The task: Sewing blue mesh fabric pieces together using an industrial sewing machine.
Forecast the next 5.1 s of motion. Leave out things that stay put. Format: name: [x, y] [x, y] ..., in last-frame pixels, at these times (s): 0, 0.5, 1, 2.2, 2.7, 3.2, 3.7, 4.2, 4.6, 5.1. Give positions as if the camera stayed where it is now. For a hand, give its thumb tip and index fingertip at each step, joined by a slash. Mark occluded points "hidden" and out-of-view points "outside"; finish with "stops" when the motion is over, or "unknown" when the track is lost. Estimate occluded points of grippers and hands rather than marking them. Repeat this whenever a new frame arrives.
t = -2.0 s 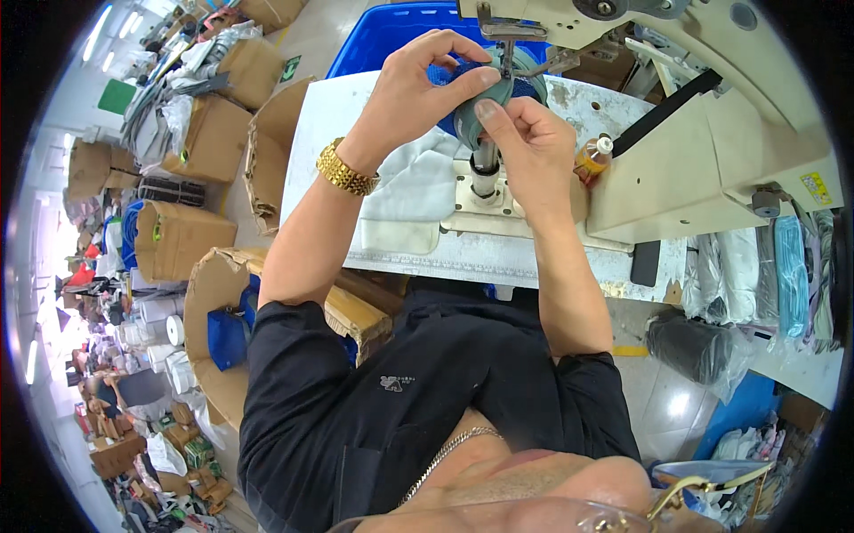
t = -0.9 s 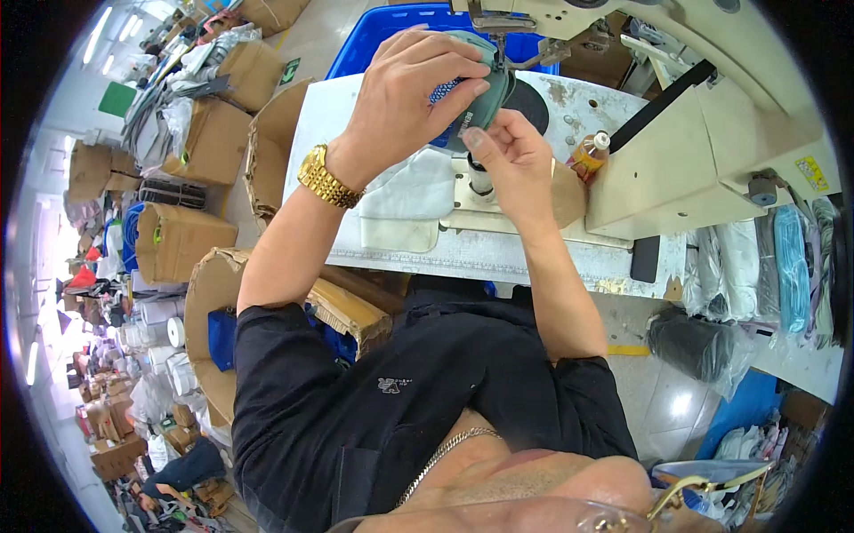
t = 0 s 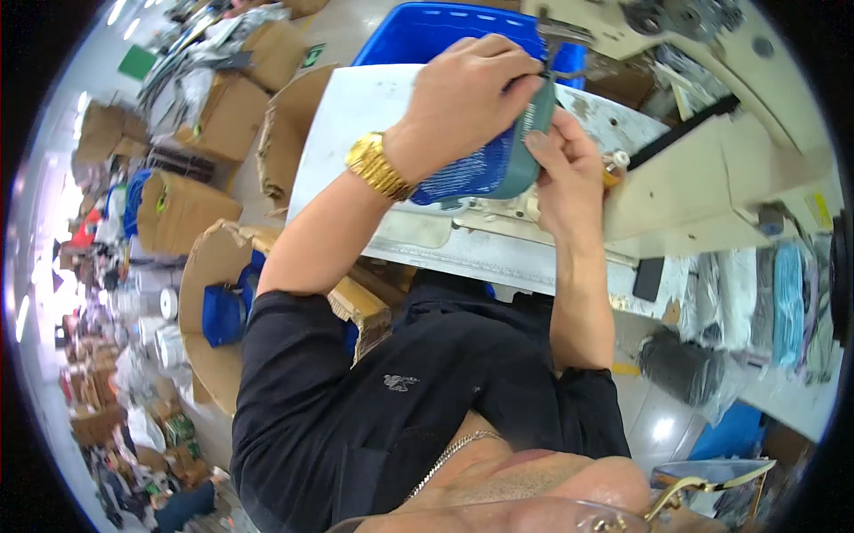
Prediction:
blue mesh pouch with grey-green trim: [491, 149] [490, 128] [494, 72] [451, 139] [496, 136] [513, 114] [508, 107] [506, 107] [504, 99] [509, 96]
left hand: [537, 84]/[534, 70] [573, 63]/[566, 61] [570, 357]/[585, 330] [482, 251]/[493, 237] [519, 104]/[532, 83] [522, 115]/[533, 91] [516, 124]/[536, 91] [521, 117]/[535, 83] [518, 118]/[534, 80] [512, 125]/[536, 86]
right hand: [531, 138]/[535, 104] [578, 101]/[574, 78] [592, 88]/[578, 81] [501, 178]/[503, 157] [526, 165]/[526, 130] [531, 140]/[537, 104] [534, 135]/[537, 103] [534, 131]/[538, 101] [533, 127]/[535, 100] [538, 120]/[536, 101]

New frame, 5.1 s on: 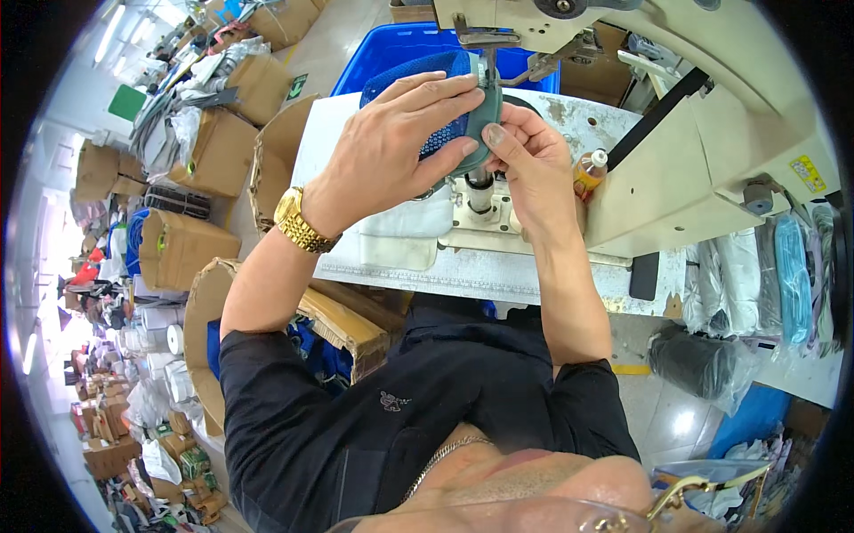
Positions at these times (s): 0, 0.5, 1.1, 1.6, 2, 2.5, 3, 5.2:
blue mesh pouch with grey-green trim: [440, 113] [444, 119] [433, 129] [425, 139] [427, 142] [429, 155] [442, 169] [461, 147]
left hand: [462, 140]/[478, 96] [463, 123]/[478, 83] [470, 105]/[474, 69] [468, 94]/[479, 64] [466, 89]/[479, 69] [470, 88]/[479, 72] [478, 101]/[479, 62] [494, 127]/[495, 76]
right hand: [487, 130]/[485, 111] [487, 126]/[483, 111] [481, 119]/[473, 115] [471, 113]/[467, 124] [469, 104]/[474, 127] [473, 104]/[482, 130] [504, 103]/[492, 115] unknown

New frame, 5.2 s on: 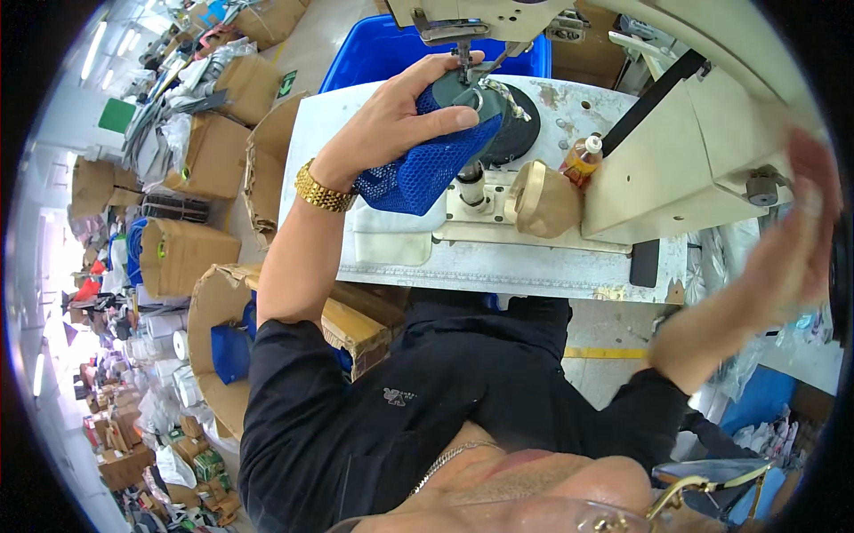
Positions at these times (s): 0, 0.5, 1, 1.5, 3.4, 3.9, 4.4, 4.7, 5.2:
blue mesh pouch with grey-green trim: [438, 147] [447, 154] [460, 136] [451, 144] [438, 128] [439, 125] [457, 94] [454, 101] [452, 93]
left hand: [477, 120]/[476, 65] [462, 141]/[465, 92] [453, 121]/[429, 103] [451, 98]/[438, 78] [455, 75]/[456, 63] [445, 69]/[453, 48] [460, 103]/[454, 86] [461, 103]/[458, 84] [462, 104]/[457, 78]

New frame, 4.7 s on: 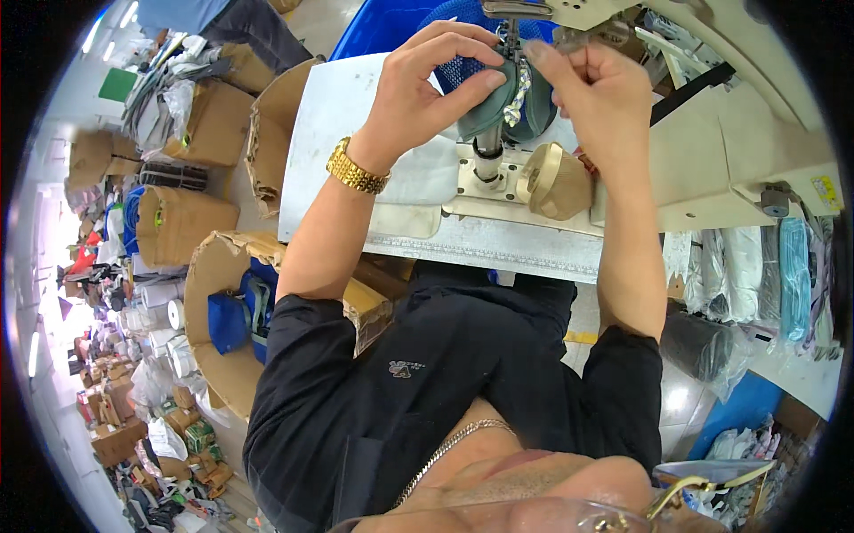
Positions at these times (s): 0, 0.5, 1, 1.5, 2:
left hand: [494, 79]/[493, 61] [495, 81]/[492, 55] [490, 69]/[487, 46] [490, 61]/[479, 47] [488, 55]/[471, 48]
right hand: [540, 57]/[550, 78] [473, 118]/[480, 119] [469, 100]/[477, 113] [477, 87]/[480, 112] [489, 84]/[485, 105]

